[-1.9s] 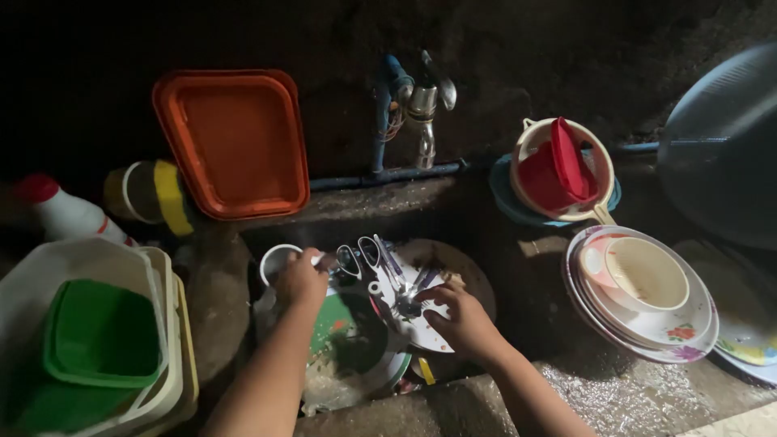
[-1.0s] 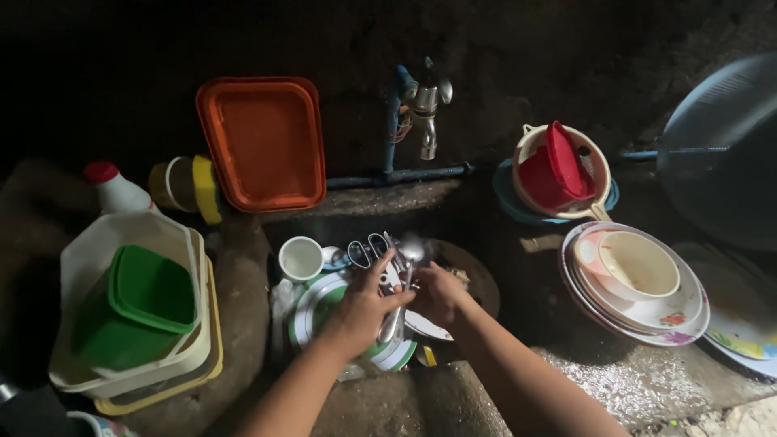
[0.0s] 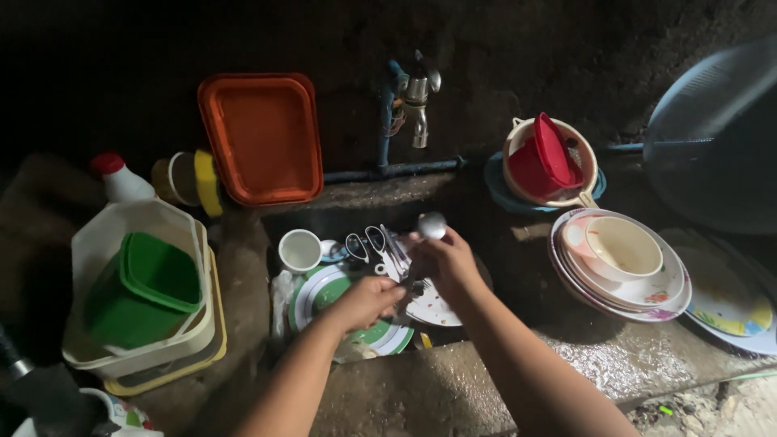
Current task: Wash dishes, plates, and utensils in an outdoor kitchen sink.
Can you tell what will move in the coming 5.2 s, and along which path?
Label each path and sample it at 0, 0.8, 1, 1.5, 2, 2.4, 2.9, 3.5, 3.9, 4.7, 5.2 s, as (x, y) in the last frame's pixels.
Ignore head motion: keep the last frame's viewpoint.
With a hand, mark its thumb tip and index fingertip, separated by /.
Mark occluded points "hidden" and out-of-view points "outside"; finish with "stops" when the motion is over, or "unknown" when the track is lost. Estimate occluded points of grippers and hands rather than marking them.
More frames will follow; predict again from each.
metal spoon: (427, 234) (320, 189) (240, 213) (93, 243) (39, 293) hidden hidden hidden hidden hidden hidden
metal spoon: (410, 291) (185, 206) (83, 235) (11, 291) (30, 286) (21, 293) hidden hidden hidden hidden hidden
colorful cartoon mug: (300, 250) (300, 250) (300, 250) (300, 250) (300, 250) (300, 250) (300, 250) (300, 250) (292, 254) (364, 249) (445, 288)
left hand: (402, 291)/(403, 300) (190, 262)/(194, 238) (95, 287)/(104, 258) (42, 333)/(35, 310) (45, 324)/(43, 303) (43, 319)/(55, 293) (72, 332)/(54, 289) (315, 269)/(315, 267) (302, 275)/(304, 279) (374, 268)/(365, 254) (425, 258)/(434, 263)
right hand: (421, 238)/(422, 227) (316, 189)/(305, 188) (232, 207)/(237, 220) (89, 284)/(80, 252) (38, 283)/(37, 271) (79, 323)/(79, 283) (212, 256)/(200, 234) (409, 236)/(402, 231) (434, 264)/(428, 257) (407, 243)/(387, 250) (420, 263)/(411, 257)

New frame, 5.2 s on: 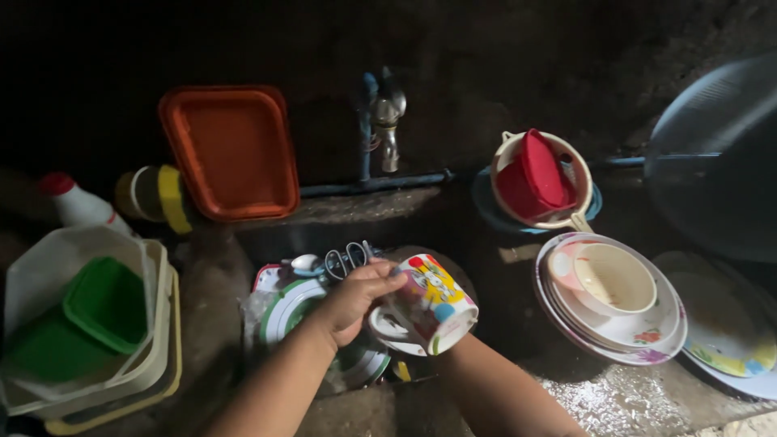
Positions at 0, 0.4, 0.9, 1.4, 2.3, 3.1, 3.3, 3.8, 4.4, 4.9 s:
colorful cartoon mug: (429, 303) (419, 291) (406, 324) (267, 366) outside stops
green and white plate: (313, 330) (313, 330) (313, 330) (313, 330) (313, 330) (313, 330) (313, 330) (313, 330) (325, 323) (323, 318)
left hand: (401, 276)/(412, 281) (386, 257)/(411, 265) (407, 284)/(400, 298) (217, 328)/(231, 319) (210, 380)/(220, 376) (484, 352)/(477, 341) (535, 351)/(528, 344) (330, 325)/(317, 301) (284, 326)/(259, 311) (287, 293)/(276, 281)
right hand: (411, 272)/(402, 265) (426, 261)/(408, 258) (404, 298)/(409, 287) (285, 403)/(300, 363) outside/(192, 385) (428, 305)/(424, 308) (435, 300)/(431, 304) (421, 295)/(415, 297) (422, 303)/(416, 302) (416, 305)/(415, 307)

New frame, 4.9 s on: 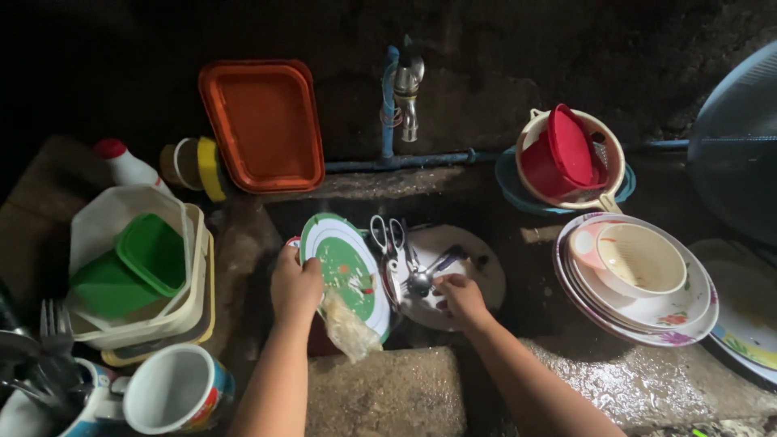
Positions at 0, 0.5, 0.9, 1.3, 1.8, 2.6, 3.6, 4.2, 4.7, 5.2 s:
green and white plate: (346, 279) (330, 199) (347, 235) (366, 253) (473, 230) (744, 255) (738, 325) (756, 354) stops
yellow flower plate: (744, 310) (744, 310) (744, 310) (744, 310) (744, 310) (776, 340) outside (767, 324) stops
crumpled soiled plastic wrapper: (348, 330) (373, 266) (389, 270) (400, 273) (411, 276) stops
left hand: (313, 256)/(304, 244) (305, 243)/(295, 242) (303, 245)/(287, 229) (329, 253)/(320, 229) (369, 221)/(384, 211) (706, 255)/(663, 219) (727, 317)/(673, 284) (713, 299)/(721, 280) (432, 265)/(434, 254) (367, 292)/(343, 280)
right hand: (436, 281)/(435, 284) (336, 299)/(329, 256) (355, 261)/(358, 222) (415, 213)/(434, 199) (562, 231)/(549, 233) (764, 395)/(756, 369) outside outside (552, 297)/(543, 277) (413, 317)/(409, 308)

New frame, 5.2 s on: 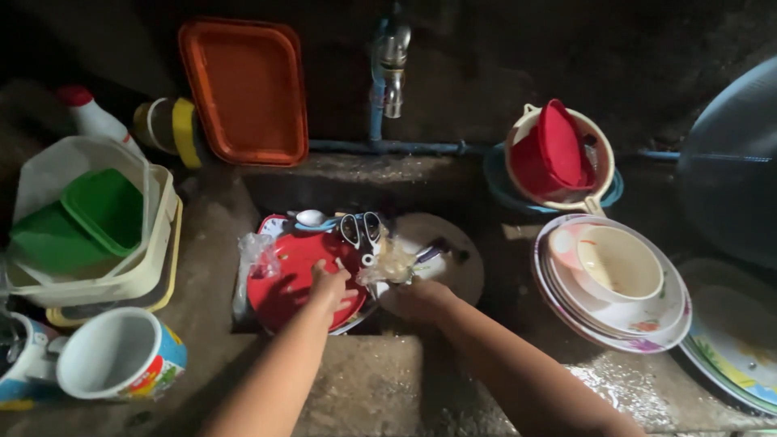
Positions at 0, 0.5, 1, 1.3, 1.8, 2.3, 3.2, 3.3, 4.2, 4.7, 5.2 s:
yellow flower plate: (738, 336) (738, 336) (738, 336) (738, 336) (738, 336) (738, 336) (738, 336) (738, 336) (738, 336) (738, 336) (702, 327)
plain white plate: (429, 265) (429, 266) (403, 282) (355, 263) (370, 247) (407, 241) (361, 211) (365, 219) (396, 216) (682, 280) (715, 283)
left hand: (348, 274)/(325, 260) (354, 271)/(342, 261) (352, 234)/(370, 250) (301, 246)/(319, 236) (322, 280)/(327, 234) (357, 273)/(360, 239) (308, 227)/(305, 195) (311, 231)/(309, 204) (310, 212)/(327, 201) (631, 249)/(624, 228) (695, 278)/(671, 234)
right hand: (393, 303)/(390, 293) (394, 307)/(395, 299) (416, 285)/(417, 272) (377, 328)/(361, 295) (359, 230)/(370, 184) (350, 229)/(346, 173) (424, 263)/(433, 221) (437, 249)/(453, 216) (518, 209)/(490, 217) outside (734, 367)/(769, 374)

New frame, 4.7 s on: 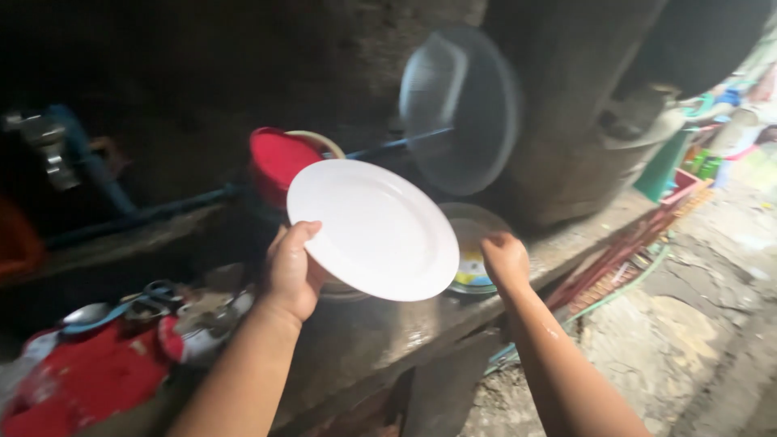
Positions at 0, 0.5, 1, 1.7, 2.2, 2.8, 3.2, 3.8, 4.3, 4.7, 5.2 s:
yellow flower plate: (475, 249) (474, 253) (564, 229) (481, 251) (463, 238) stops
plain white plate: (373, 229) (395, 222) (437, 231) (453, 244) (451, 233) stops
red-rimmed Mighty plate: (206, 330) (206, 330) (206, 330) (206, 330) (206, 330) (206, 330) (206, 330) (190, 297) (165, 301) (245, 301) (206, 292)
left hand: (311, 224)/(320, 210) (367, 225)/(352, 201) (431, 231)/(411, 203) (443, 255)/(419, 230) (400, 239)/(406, 220) (163, 313)/(154, 305) (200, 328)/(205, 328) (217, 321)/(211, 332) (152, 322)/(147, 321) (200, 322)/(201, 319) (194, 316)/(204, 316)
right hand: (484, 236)/(488, 233) (496, 271)/(519, 265) (602, 240)/(601, 237) (499, 276)/(520, 276) (456, 235)/(463, 210) (230, 291)/(213, 283) (232, 293)/(228, 287) (237, 306)/(232, 299) (247, 306)/(249, 300) (297, 301)/(298, 305) (301, 300)/(295, 308)

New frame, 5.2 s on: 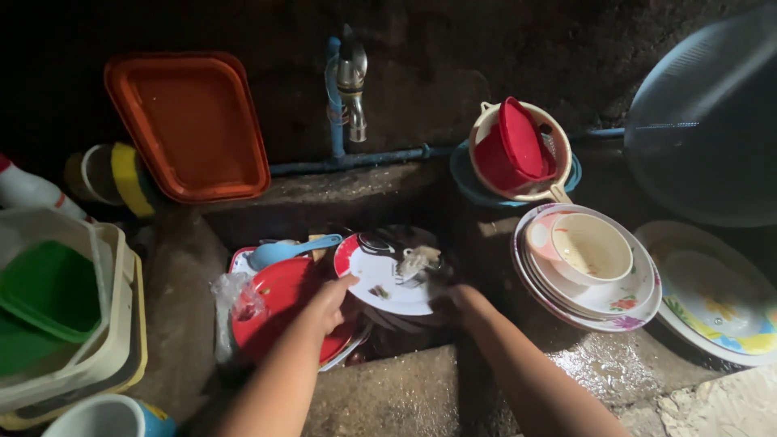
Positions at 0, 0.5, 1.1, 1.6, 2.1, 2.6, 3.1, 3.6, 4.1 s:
red-rimmed Mighty plate: (393, 272) (337, 270) (330, 288) (335, 294) (355, 301) (350, 285) (300, 271) (297, 269) (366, 307)
left hand: (358, 282)/(363, 282) (324, 258)/(326, 253) (266, 257)/(295, 257) (269, 268)/(299, 261) (287, 268)/(304, 260) (294, 261)/(317, 260) (237, 262)/(254, 249) (228, 259)/(248, 243) (304, 292)/(315, 277)
right hand: (442, 289)/(433, 294) (370, 291)/(348, 265) (316, 303)/(307, 251) (377, 245)/(395, 217) (320, 246)/(322, 204) (292, 268)/(299, 220) (389, 291)/(400, 261) (395, 249)/(398, 215) (342, 270)/(354, 221)

